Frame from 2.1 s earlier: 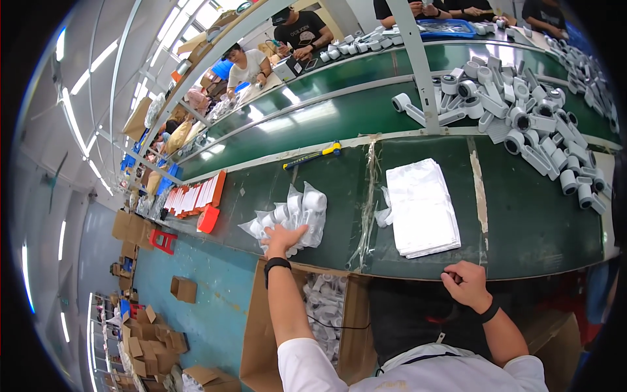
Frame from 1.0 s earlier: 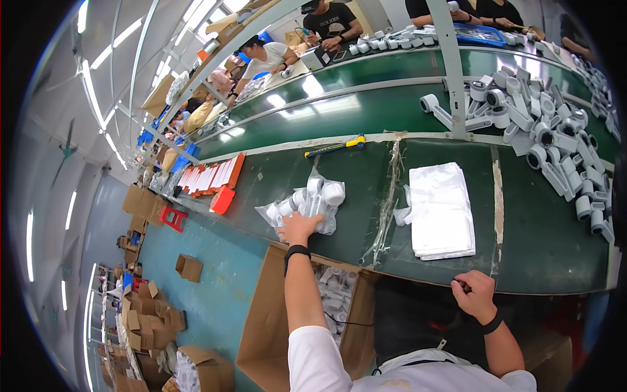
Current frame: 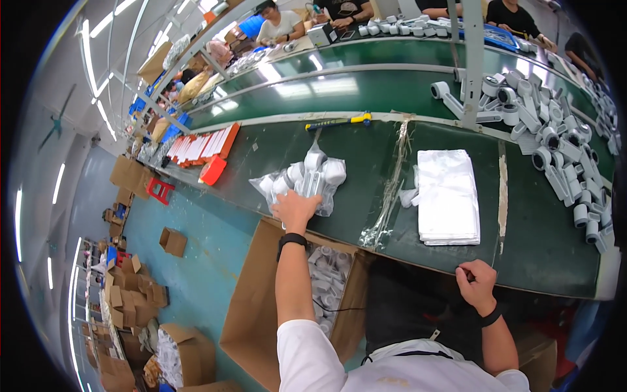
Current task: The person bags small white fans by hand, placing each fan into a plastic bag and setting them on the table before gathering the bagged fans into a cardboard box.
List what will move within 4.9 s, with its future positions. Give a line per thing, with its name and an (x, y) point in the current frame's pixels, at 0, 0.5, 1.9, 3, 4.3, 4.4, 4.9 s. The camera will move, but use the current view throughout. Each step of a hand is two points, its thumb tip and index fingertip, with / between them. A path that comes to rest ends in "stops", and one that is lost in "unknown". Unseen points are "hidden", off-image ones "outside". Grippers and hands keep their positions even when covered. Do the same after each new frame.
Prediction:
bunch of bagged white fans: (305, 183) (302, 184) (262, 310) hidden hidden hidden hidden
small white fan: (549, 167) (549, 167) hidden hidden (547, 174) (549, 175) (531, 239)
left hand: (317, 200)/(293, 198) (315, 201)/(289, 193) (282, 319)/(262, 326) (255, 298)/(254, 298) (413, 211)/(411, 206) (423, 216)/(421, 209) (440, 218)/(438, 215)
right hand: (461, 269)/(463, 269) (463, 267)/(465, 267) (470, 262)/(471, 262) (473, 262)/(475, 263) (540, 196)/(545, 189) (539, 198)/(543, 190) (506, 263)/(513, 240)

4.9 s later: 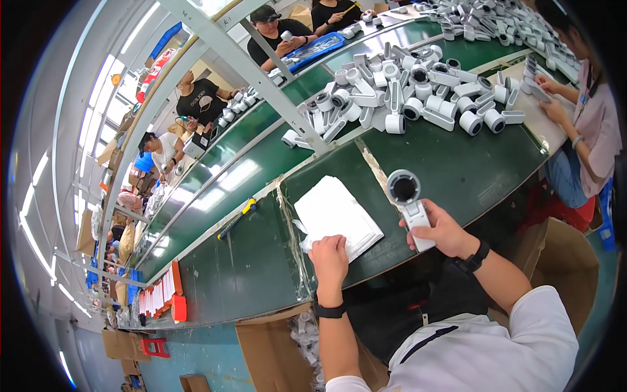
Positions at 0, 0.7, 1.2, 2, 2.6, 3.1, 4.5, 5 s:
small white fan: (409, 201) (381, 204) (392, 195) (399, 244) (385, 255) (379, 226) (349, 241) (285, 268)
clear plastic bag: (336, 227) (350, 231) (358, 240) (362, 224) (379, 226) (369, 213) (359, 245) (292, 267)
left hand: (344, 240)/(341, 238) (366, 237)/(366, 237) (340, 239)/(347, 238) (356, 235)/(358, 232) (360, 240)/(363, 234) (386, 237)/(384, 229) (366, 254)/(361, 240) (309, 281)/(290, 277)
right hand: (413, 231)/(409, 209) (374, 237)/(378, 222) (382, 230)/(386, 217) (419, 257)/(409, 230) (406, 260)/(386, 239) (395, 242)/(393, 214) (384, 242)/(377, 228) (388, 247)/(384, 242)

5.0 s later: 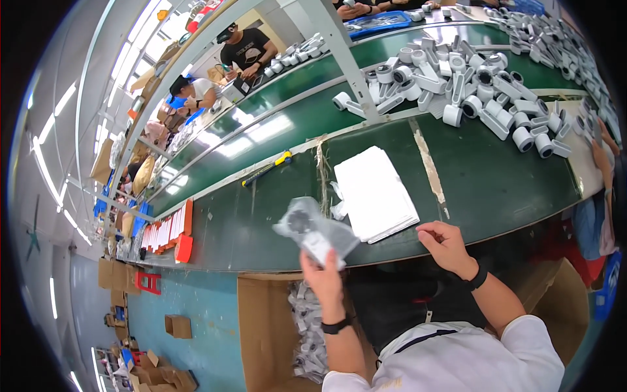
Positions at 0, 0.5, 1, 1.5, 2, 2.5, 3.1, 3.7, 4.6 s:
small white fan: (309, 231) (287, 222) stops
small white fan: (454, 109) (454, 109) (449, 114) (441, 119) (422, 206) (444, 232) (435, 246) (422, 217) (263, 239)
small white fan: hidden hidden hidden hidden hidden hidden hidden (513, 166) (472, 179)
clear plastic bag: (316, 232) (287, 222) stops
clear plastic bag: hidden hidden (377, 190) (381, 193) (402, 230) (410, 229) (406, 222) (423, 224) (263, 237)
left hand: (330, 250)/(311, 242) (298, 236)/(276, 233) (386, 218)/(380, 212) (375, 211)/(372, 208) (389, 221)/(391, 220) (392, 219)/(395, 219) (421, 230)/(420, 224) (420, 244)/(407, 228) (273, 246)/(264, 250)
right hand: (420, 235)/(418, 230) (470, 158)/(473, 145) (455, 109)/(448, 101) (450, 135)/(448, 127) (411, 232)/(424, 205) (450, 254)/(451, 217) (435, 244)/(432, 225) (426, 228)/(423, 222) (486, 176)/(477, 162)

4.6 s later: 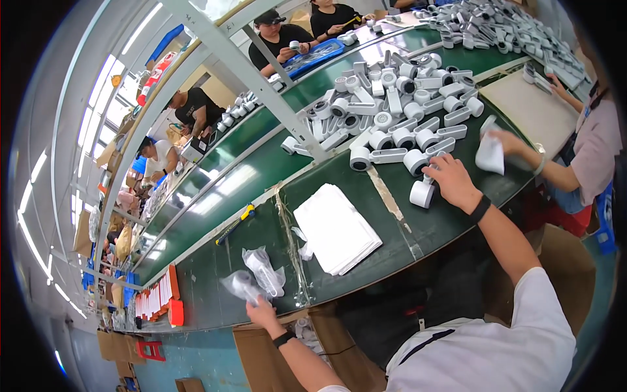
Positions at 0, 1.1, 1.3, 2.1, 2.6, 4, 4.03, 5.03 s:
small white fan: (246, 288) (253, 272) stops
small white fan: (424, 188) (401, 226) (399, 231) (393, 228) (368, 213) (392, 260) (392, 260) (400, 222)
clear plastic bag: (245, 287) (252, 273) stops
clear plastic bag: hidden (336, 227) (335, 228) (351, 245) (362, 248) (380, 243) (380, 243) (402, 228)
left hand: (257, 293)/(250, 298) (341, 242)/(339, 240) (335, 241)/(333, 236) (342, 242)/(338, 234) (349, 240)/(347, 233) (359, 242)/(357, 239) (358, 243)/(356, 240) (406, 258)/(390, 241)
right hand: (440, 179)/(427, 169) (411, 242)/(409, 227) (409, 246)/(406, 230) (399, 251)/(398, 230) (369, 247)/(378, 216) (410, 263)/(396, 222) (409, 264)/(393, 225) (411, 228)/(404, 219)

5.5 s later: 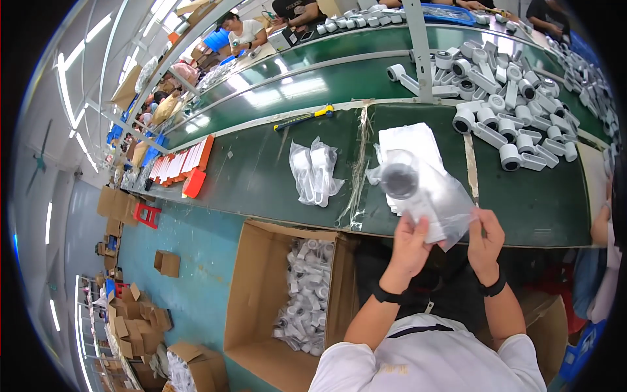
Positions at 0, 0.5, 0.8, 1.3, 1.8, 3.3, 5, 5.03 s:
small white fan: (409, 191) (268, 181) (298, 172) (298, 172) (298, 172) (298, 172) (291, 176) (291, 177)
small white fan: (517, 159) (517, 159) (517, 159) (509, 163) (491, 195) (468, 194) (283, 181) (283, 182)
clear plastic bag: (302, 172) (302, 172) (302, 172) (302, 172) (302, 172) (302, 172) (312, 165) (312, 166)
clear plastic bag: (410, 196) (267, 182) (297, 171) stops
clear plastic bag: (453, 211) (450, 216) (448, 216) (450, 212) (449, 203) (464, 202) (281, 184) (281, 185)
left hand: (423, 215)/(424, 200) (275, 196)/(264, 198) (284, 192)/(269, 194) (448, 232)/(448, 224) (436, 200)/(437, 198) (445, 223)/(437, 199) (337, 180)/(309, 178) (335, 180)/(309, 178)
right hand: (477, 217)/(475, 210) (473, 221)/(470, 218) (495, 212)/(495, 206) (520, 175)/(521, 161) (483, 217)/(490, 202) (473, 207)/(478, 186) (495, 201)/(492, 196) (494, 201)/(492, 196)

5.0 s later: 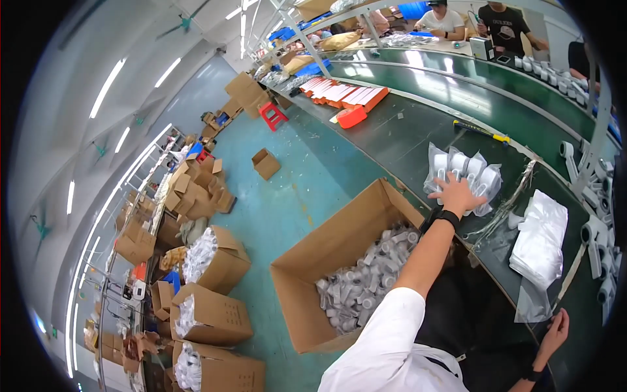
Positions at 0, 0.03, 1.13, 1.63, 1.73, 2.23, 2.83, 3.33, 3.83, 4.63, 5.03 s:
small white fan: (485, 182) (484, 182) (474, 182) (344, 234) (339, 256) (354, 319) hidden hidden hidden hidden hidden
small white fan: (471, 174) (470, 175) (462, 168) (337, 220) (329, 244) (344, 305) hidden hidden hidden hidden hidden
small white fan: (457, 171) (455, 171) (446, 166) (323, 226) (317, 250) (332, 300) hidden hidden hidden hidden hidden
small white fan: (440, 170) (439, 170) (428, 167) (304, 236) (301, 259) (323, 310) hidden hidden hidden hidden hidden
small white fan: hidden hidden hidden hidden hidden hidden hidden hidden (585, 303) (572, 290) (572, 289)
clear plastic bag: (486, 186) (485, 186) (475, 185) (346, 236) (340, 258) (353, 321) hidden hidden hidden hidden hidden
clear plastic bag: (471, 174) (470, 175) (462, 168) (337, 220) (329, 244) (344, 305) hidden hidden hidden hidden hidden
clear plastic bag: (457, 171) (455, 171) (446, 166) (323, 226) (317, 250) (332, 300) hidden hidden hidden hidden hidden
clear plastic bag: (438, 171) (437, 171) (426, 167) (303, 235) (299, 259) (323, 310) hidden hidden hidden hidden hidden
clear plastic bag: (532, 301) (532, 301) (532, 301) (532, 301) (532, 301) (532, 301) (532, 301) (532, 301) (535, 301) (549, 279) (544, 282)
left hand: (483, 201)/(461, 182) (481, 200)/(460, 183) (462, 190)/(446, 183) (346, 248)/(322, 246) (339, 268)/(318, 267) (343, 324)/(337, 315) (342, 333)/(342, 333) (402, 250)/(403, 244) (520, 315)/(528, 306) (540, 288)/(543, 283) (541, 271)/(545, 264)
right hand: (561, 314)/(561, 309) (560, 314)/(561, 309) (557, 319)/(558, 314) (558, 321)/(560, 316) (560, 320)/(561, 316) (571, 318)/(572, 315) (577, 318)/(580, 315) (558, 315)/(559, 313) (583, 320)/(594, 307) (550, 298)/(564, 292) (551, 296)/(564, 290)

